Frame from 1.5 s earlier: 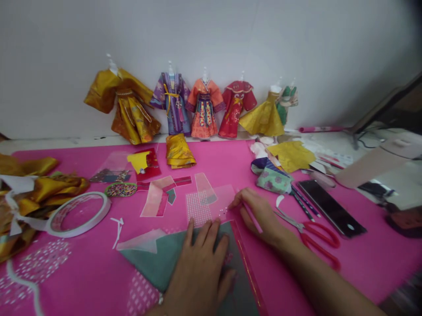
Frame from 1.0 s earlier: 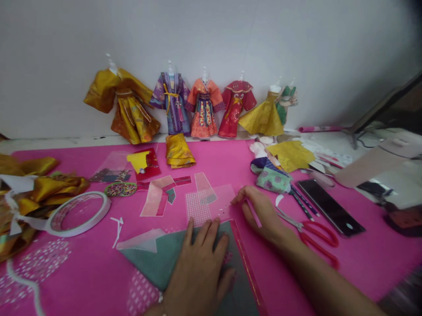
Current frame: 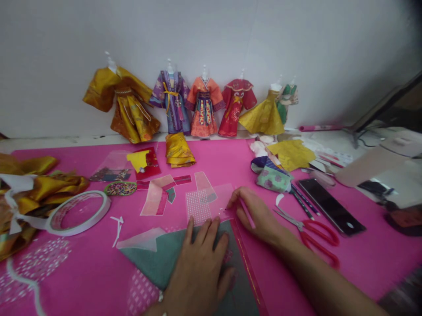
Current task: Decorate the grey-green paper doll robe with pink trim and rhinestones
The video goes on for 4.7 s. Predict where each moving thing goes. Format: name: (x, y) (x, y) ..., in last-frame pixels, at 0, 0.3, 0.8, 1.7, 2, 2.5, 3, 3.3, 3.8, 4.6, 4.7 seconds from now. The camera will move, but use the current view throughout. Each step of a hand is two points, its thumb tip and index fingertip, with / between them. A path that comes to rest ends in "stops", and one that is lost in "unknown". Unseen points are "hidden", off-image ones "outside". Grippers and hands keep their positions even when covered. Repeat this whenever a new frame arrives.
pink rhinestone picker pen: (247, 212) (245, 217) (239, 216) (238, 216) (241, 213) (245, 210) (246, 208) (247, 209) (247, 213) stops
right hand: (241, 210)/(233, 206) (236, 210)/(231, 208) (231, 208)/(228, 209) (230, 208)/(229, 209) (235, 207)/(232, 207) stops

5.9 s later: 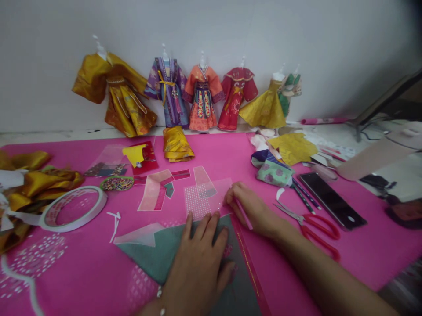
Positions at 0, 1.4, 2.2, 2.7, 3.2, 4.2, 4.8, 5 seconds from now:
pink rhinestone picker pen: (243, 212) (248, 215) (248, 218) (245, 199) (245, 181) (236, 189) stops
right hand: (233, 206)/(230, 206) (241, 207)/(234, 208) (237, 208)/(232, 212) (240, 189)/(233, 186) (236, 188)/(232, 192) (231, 194)/(231, 199) stops

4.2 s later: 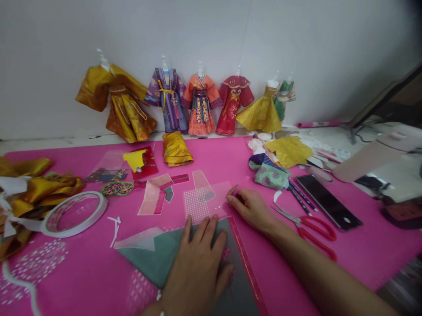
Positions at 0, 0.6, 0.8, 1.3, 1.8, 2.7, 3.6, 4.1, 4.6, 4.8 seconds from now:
pink rhinestone picker pen: (234, 192) (233, 193) (233, 193) (233, 193) (234, 193) (242, 205) (244, 217) stops
right hand: (229, 197)/(229, 202) (229, 197)/(228, 201) (229, 197)/(228, 202) (228, 198)/(228, 202) (229, 197)/(229, 201) (236, 211)/(237, 218) (237, 225)/(239, 231) stops

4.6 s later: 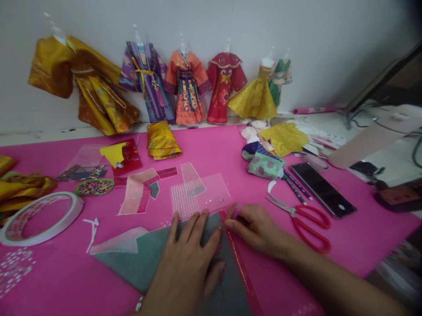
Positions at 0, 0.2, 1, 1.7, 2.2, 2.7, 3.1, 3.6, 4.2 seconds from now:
pink rhinestone picker pen: (235, 213) (235, 213) (239, 208) (253, 185) (252, 184) (252, 185) (251, 185) (252, 183) (252, 181)
right hand: (227, 221)/(229, 228) (228, 221)/(229, 226) (231, 214)/(234, 221) (238, 195)/(240, 202) (238, 194)/(240, 201) (237, 194)/(239, 199) stops

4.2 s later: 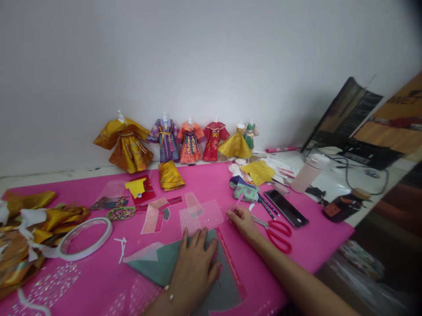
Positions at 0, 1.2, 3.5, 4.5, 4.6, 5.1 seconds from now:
pink rhinestone picker pen: (237, 203) (237, 204) (380, 298) (280, 219) (251, 206) (214, 210)
right hand: (227, 210)/(229, 216) (227, 210)/(229, 216) (349, 289)/(343, 285) (265, 230)/(262, 235) (239, 216)/(240, 223) (211, 207)/(211, 213)

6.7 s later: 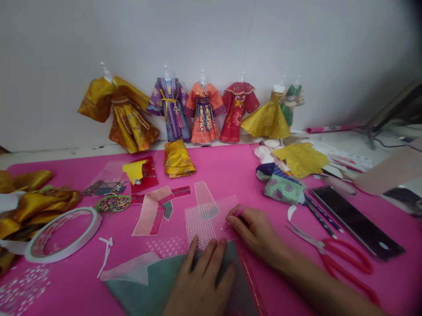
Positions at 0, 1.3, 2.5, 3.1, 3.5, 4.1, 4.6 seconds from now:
pink rhinestone picker pen: (234, 217) (241, 212) (261, 247) stops
left hand: (223, 287)/(232, 266) (233, 313)/(234, 269) (248, 308)/(248, 280) (251, 313)/(247, 282) stops
right hand: (230, 217)/(229, 226) (235, 212)/(235, 220) (251, 253)/(256, 266) stops

